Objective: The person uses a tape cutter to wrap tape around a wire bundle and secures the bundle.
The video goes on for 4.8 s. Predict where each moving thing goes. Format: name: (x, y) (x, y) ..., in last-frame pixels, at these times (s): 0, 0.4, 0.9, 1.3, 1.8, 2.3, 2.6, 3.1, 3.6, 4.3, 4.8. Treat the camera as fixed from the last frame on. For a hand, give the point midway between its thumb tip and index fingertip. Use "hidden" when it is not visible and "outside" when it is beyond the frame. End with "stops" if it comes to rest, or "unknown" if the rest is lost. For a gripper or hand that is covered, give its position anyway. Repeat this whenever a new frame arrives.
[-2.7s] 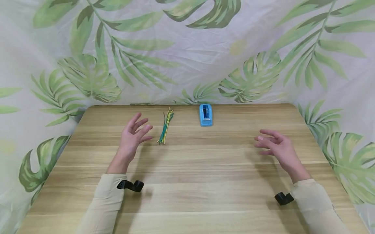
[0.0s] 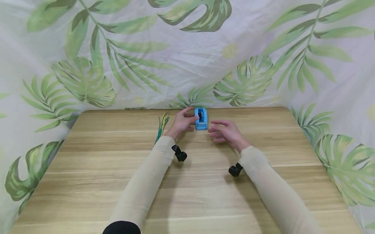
right hand: (204, 123) (201, 121) (198, 119) (197, 120) stops

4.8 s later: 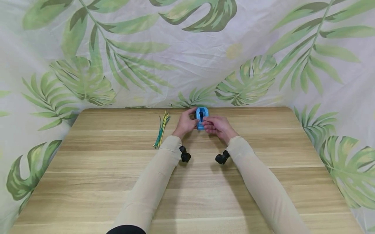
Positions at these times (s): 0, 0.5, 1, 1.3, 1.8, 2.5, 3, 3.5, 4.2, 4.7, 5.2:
right hand: (196, 119) (196, 119) (197, 120) (197, 121) (196, 122) (196, 123) (196, 123) stops

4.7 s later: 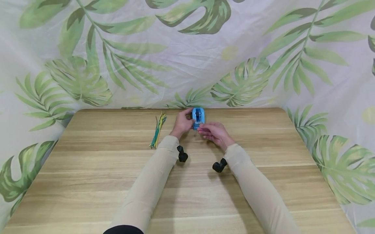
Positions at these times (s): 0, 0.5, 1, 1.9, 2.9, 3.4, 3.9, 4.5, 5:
right hand: (193, 125) (193, 126) (193, 127) (193, 128) (193, 129) (193, 130) (194, 130) stops

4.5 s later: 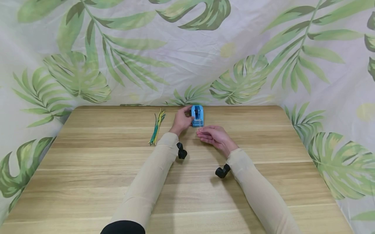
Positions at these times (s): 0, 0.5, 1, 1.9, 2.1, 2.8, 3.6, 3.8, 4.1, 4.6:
right hand: (193, 129) (193, 130) (193, 131) (193, 133) (193, 133) (193, 135) stops

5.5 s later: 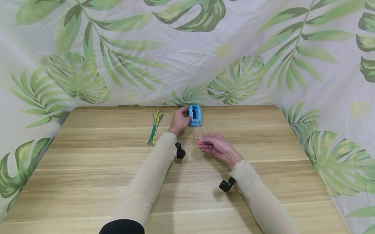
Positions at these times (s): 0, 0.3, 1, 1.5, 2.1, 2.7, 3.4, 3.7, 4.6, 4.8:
left hand: (184, 112) (184, 112) (184, 112) (184, 111) (184, 111) (184, 112) (158, 112) (146, 121) (148, 130) (147, 130)
right hand: (192, 139) (192, 140) (192, 142) (194, 144) (194, 145) (194, 145) (192, 146) stops

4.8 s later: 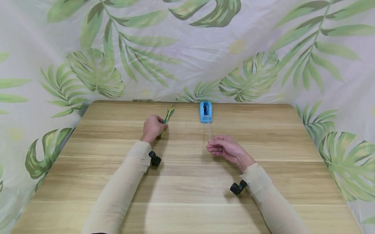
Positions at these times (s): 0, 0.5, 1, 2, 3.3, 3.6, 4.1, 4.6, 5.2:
green and yellow wire bundle: (165, 122) (165, 122) (165, 122) (163, 122) (160, 124) (160, 124) (160, 125) (163, 127) (172, 129)
left hand: (159, 124) (159, 125) (159, 124) (157, 125) (155, 125) (154, 125) (154, 125) (157, 127) (165, 130)

